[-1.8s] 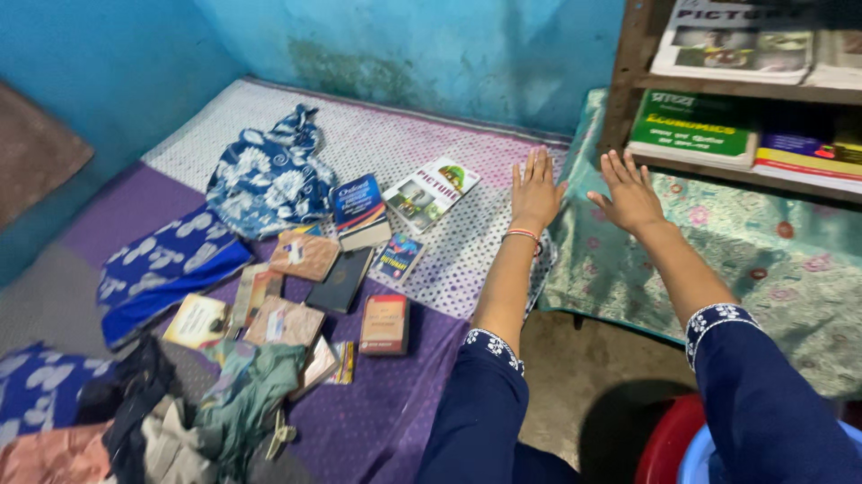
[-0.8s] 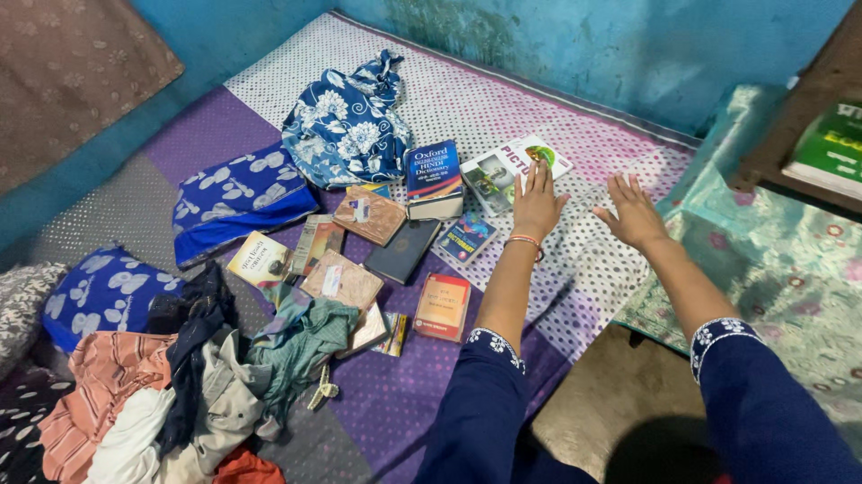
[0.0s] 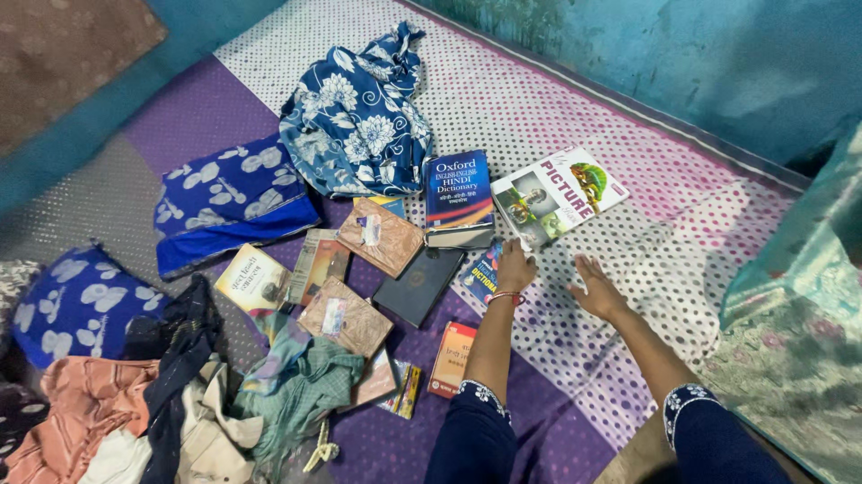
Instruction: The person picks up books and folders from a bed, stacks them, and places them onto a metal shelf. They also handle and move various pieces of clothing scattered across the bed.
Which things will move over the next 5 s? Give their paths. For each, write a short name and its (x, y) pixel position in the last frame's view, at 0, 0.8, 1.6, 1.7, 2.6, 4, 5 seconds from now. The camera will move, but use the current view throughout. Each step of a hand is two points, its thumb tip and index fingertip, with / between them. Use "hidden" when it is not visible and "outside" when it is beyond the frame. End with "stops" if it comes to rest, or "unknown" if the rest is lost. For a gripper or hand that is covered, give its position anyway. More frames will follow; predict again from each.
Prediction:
white My Picture Book: (559, 196) (569, 192) (583, 203) (583, 206) (598, 212) (762, 304) outside
left hand: (536, 255)/(519, 233) (548, 231)/(531, 236) (593, 262)/(594, 269) (587, 263)/(587, 265) (564, 272)/(562, 253) (684, 331)/(689, 301) outside
right hand: (565, 284)/(577, 251) (549, 276)/(557, 247) (585, 246)/(581, 252) (592, 251)/(590, 252) (643, 260)/(652, 245) (814, 368)/(816, 351) outside

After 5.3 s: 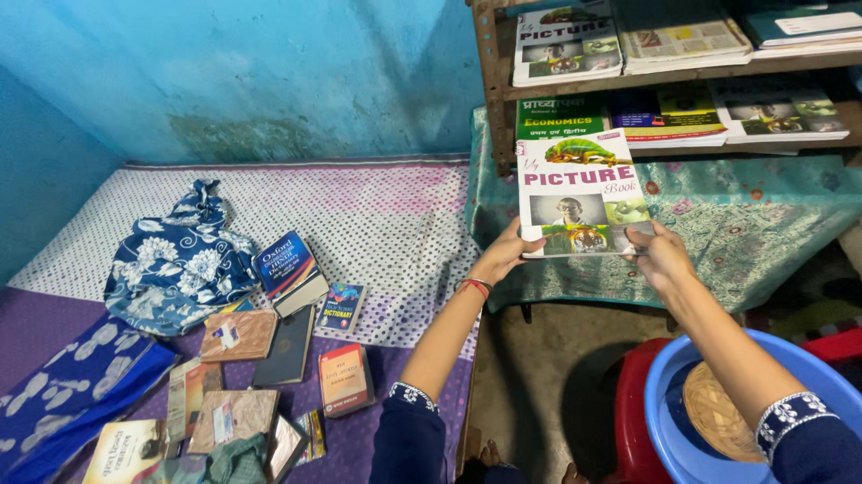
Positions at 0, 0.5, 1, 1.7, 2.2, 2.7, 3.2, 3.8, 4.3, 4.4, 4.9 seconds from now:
white My Picture Book: (582, 191) (592, 164) (612, 143) (587, 97) (583, 76) (578, 65) (571, 48) stops
left hand: (544, 241)/(536, 216) (549, 226)/(539, 194) (564, 211)/(554, 173) (546, 157)/(544, 140) (539, 125)/(524, 113) (538, 151)/(526, 105) (544, 136)/(544, 101) (537, 124)/(540, 89) (540, 127)/(540, 87) (539, 122)/(529, 84) (540, 99)/(511, 77)
right hand: (631, 229)/(628, 214) (640, 214)/(640, 200) (661, 199)/(662, 184) (635, 134)/(635, 121) (618, 123)/(637, 100) (605, 135)/(602, 120) (575, 137)/(574, 102) (566, 134)/(568, 88) (568, 123)/(571, 84) (574, 110)/(576, 80) (586, 86)/(591, 70)

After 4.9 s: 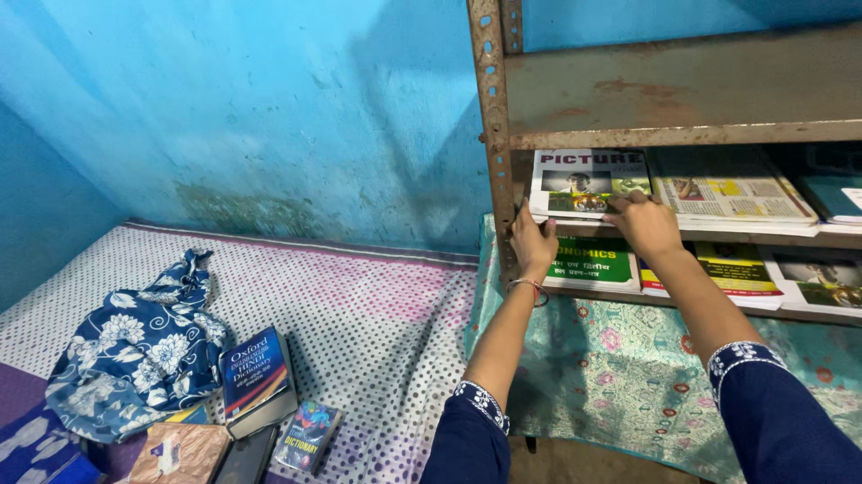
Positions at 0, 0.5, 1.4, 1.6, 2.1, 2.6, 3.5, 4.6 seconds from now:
white My Picture Book: (590, 172) (586, 169) (598, 176) (603, 174) (596, 172) (589, 170) (591, 172) (563, 166)
left hand: (555, 224)/(523, 198) (553, 213)/(518, 194) (554, 199)/(556, 208) (555, 203)/(558, 209) (549, 203)/(540, 201) (540, 208)/(537, 202) (544, 213)/(536, 196) (542, 257)/(528, 252)
right hand: (607, 219)/(613, 201) (613, 212)/(612, 201) (621, 221)/(619, 202) (631, 222)/(623, 198) (627, 219)/(613, 196) (621, 215)/(607, 194) (634, 221)/(610, 199) (596, 269)/(608, 225)

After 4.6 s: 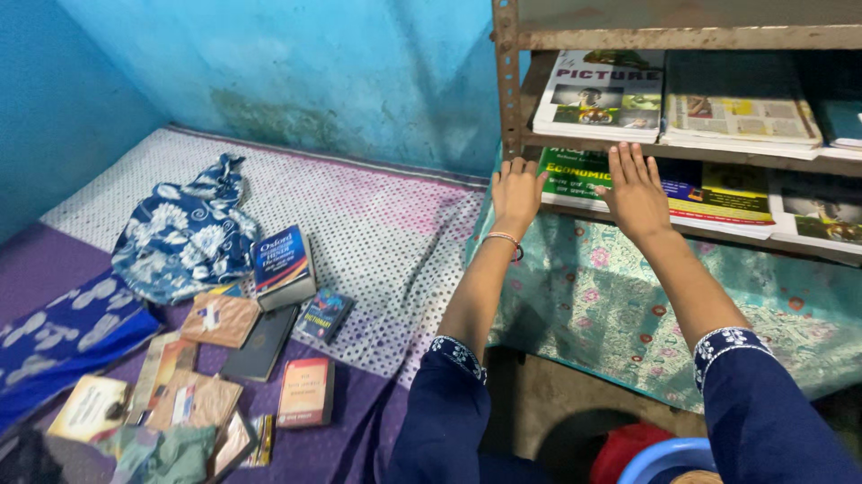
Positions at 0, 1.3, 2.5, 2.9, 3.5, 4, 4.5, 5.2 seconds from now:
left hand: (546, 174)/(535, 170) (412, 228)/(398, 218) (307, 280)/(292, 276) (288, 304)/(270, 301) (270, 347)/(248, 347) (237, 384)/(217, 388) (167, 414)/(143, 418) (95, 435)/(79, 440)
right hand: (597, 190)/(615, 148) (471, 239)/(479, 202) (373, 279)/(374, 245) (355, 294)/(352, 260) (341, 320)/(333, 286) (305, 351)/(293, 316) (249, 369)/(236, 335) (175, 385)/(165, 353)

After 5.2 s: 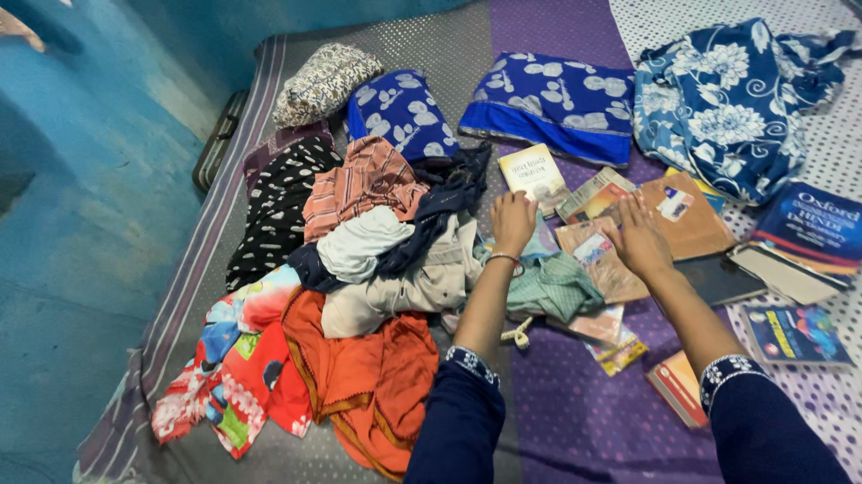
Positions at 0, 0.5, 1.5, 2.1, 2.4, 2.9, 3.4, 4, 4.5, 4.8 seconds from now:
cream-yellow Hindi grammar book: (533, 177) (533, 177) (533, 177) (529, 182) (529, 182) (535, 184) (545, 192) (576, 200) (622, 211) (671, 225)
left hand: (536, 204)/(525, 195) (521, 215)/(515, 209) (522, 237)/(513, 245) (522, 221)/(516, 232) (519, 218)/(518, 225) (517, 215)/(516, 220) (526, 206)/(528, 218) (551, 209)/(551, 222) (588, 216)/(586, 228) (630, 225)/(626, 235)
right hand: (605, 228)/(626, 196) (571, 226)/(584, 201) (558, 222)/(569, 205) (553, 223)/(563, 222) (550, 217)/(562, 222) (555, 209)/(551, 221) (569, 206)/(568, 219) (603, 213)/(599, 226) (650, 226)/(643, 232) (697, 240)/(689, 249)

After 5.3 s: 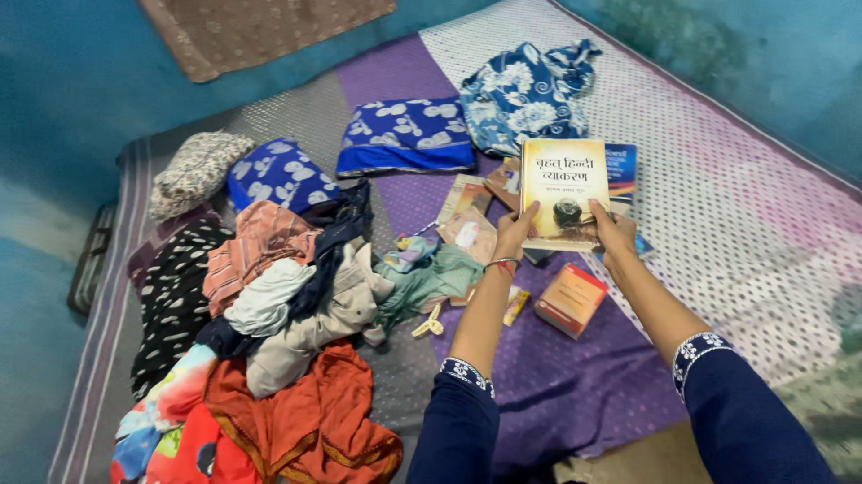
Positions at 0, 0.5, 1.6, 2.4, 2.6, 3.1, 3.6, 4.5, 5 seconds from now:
cream-yellow Hindi grammar book: (564, 192) (647, 204) outside outside outside outside outside outside outside
left hand: (538, 204)/(538, 216) (614, 212)/(609, 224) (806, 257)/(784, 274) outside outside outside outside outside outside
right hand: (593, 203)/(591, 213) (679, 221)/(672, 234) outside outside outside outside outside outside outside

